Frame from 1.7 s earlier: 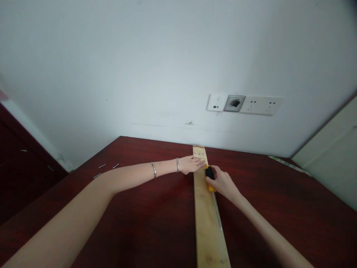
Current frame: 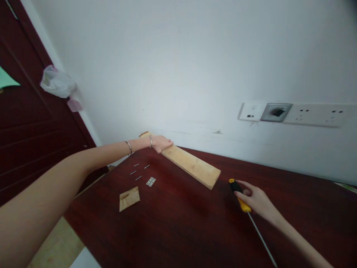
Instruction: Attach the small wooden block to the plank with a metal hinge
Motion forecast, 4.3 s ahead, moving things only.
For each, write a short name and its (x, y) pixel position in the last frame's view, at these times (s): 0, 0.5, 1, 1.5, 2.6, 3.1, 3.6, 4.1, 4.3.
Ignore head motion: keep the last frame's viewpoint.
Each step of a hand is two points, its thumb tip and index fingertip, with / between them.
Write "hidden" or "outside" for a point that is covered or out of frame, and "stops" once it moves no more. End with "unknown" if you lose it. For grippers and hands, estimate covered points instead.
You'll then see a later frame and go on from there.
long wooden plank: (178, 156) (170, 154) (164, 152) (165, 154) (162, 153) stops
yellow and black screwdriver: (247, 211) (192, 195) (166, 182) (162, 178) stops
right hand: (236, 191)/(235, 183) (187, 183)/(186, 175) (164, 173)/(166, 170) (162, 169)/(166, 165) (206, 176)/(204, 167) (241, 191)/(245, 183) (242, 197)/(245, 190) stops

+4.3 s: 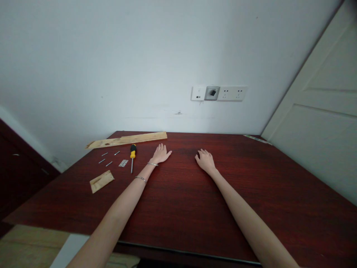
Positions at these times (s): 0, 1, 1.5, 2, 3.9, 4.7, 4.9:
long wooden plank: (129, 139) (129, 139) (129, 139) (129, 139) (134, 140) (143, 129) (153, 133)
left hand: (171, 151)/(164, 146) (171, 152)/(164, 146) (171, 151)/(164, 146) (171, 151)/(164, 146) (102, 149)/(108, 142) unknown
right hand: (197, 156)/(198, 152) (197, 156)/(198, 152) (197, 155)/(198, 152) (197, 155)/(198, 152) (157, 141)/(154, 136) (165, 138)/(163, 128) (173, 146)/(173, 133)

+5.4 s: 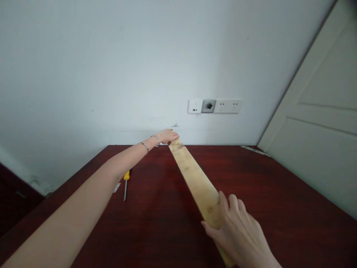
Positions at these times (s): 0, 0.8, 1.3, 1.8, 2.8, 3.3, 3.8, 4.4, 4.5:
long wooden plank: (194, 179) (209, 189) (208, 186) (207, 182) (206, 183) (200, 177) stops
left hand: (170, 142)/(177, 141) (200, 151)/(202, 154) (199, 151)/(202, 153) unknown
right hand: (207, 219)/(214, 196) (213, 234)/(228, 228) (211, 227)/(225, 220) (209, 221)/(222, 216) (208, 221)/(221, 213) (206, 220)/(221, 204) (195, 191)/(197, 173) (119, 207)/(109, 183) (107, 216)/(95, 191)

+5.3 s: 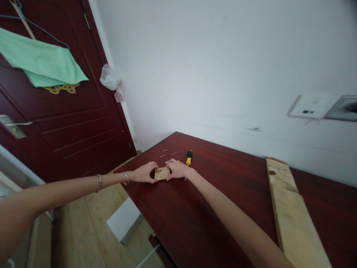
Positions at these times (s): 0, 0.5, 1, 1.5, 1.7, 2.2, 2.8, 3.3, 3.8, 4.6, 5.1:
small wooden block: (162, 174) (207, 162) (255, 197) (264, 209) (263, 207) (265, 206) (262, 203) (260, 197) (262, 195) stops
left hand: (156, 181)/(159, 171) (197, 168)/(203, 159) (241, 199)/(250, 189) (247, 212)/(261, 200) (255, 216)/(260, 197) (254, 211)/(260, 197) (255, 212)/(255, 195) (255, 205)/(255, 188) stops
right hand: (167, 181)/(164, 165) (212, 174)/(212, 154) (262, 215)/(262, 187) (270, 226)/(271, 199) (269, 223)/(271, 197) (270, 221)/(272, 195) (297, 214)/(297, 197) (295, 214)/(293, 198) stops

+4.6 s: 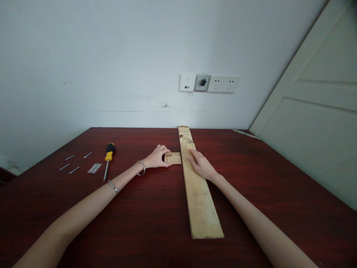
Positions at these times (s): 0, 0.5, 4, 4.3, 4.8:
left hand: (172, 166)/(172, 154) (172, 166)/(172, 153) (93, 174)/(91, 171) (94, 174)/(92, 174) (93, 174)/(97, 168)
right hand: (190, 159)/(188, 150) (191, 159)/(188, 151) (135, 171)/(133, 159) (137, 170)/(135, 158) (142, 170)/(140, 158)

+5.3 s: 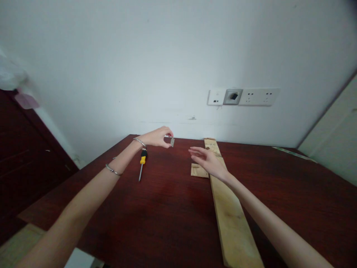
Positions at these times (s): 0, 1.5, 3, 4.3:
metal hinge: (172, 141) (205, 147) (206, 149) (207, 149)
left hand: (170, 146)/(172, 139) (201, 154)/(205, 142) (208, 156)/(211, 144) (206, 149)/(211, 148)
right hand: (192, 156)/(189, 149) (202, 148)/(207, 147) (205, 148)/(206, 146) (208, 147)/(207, 146)

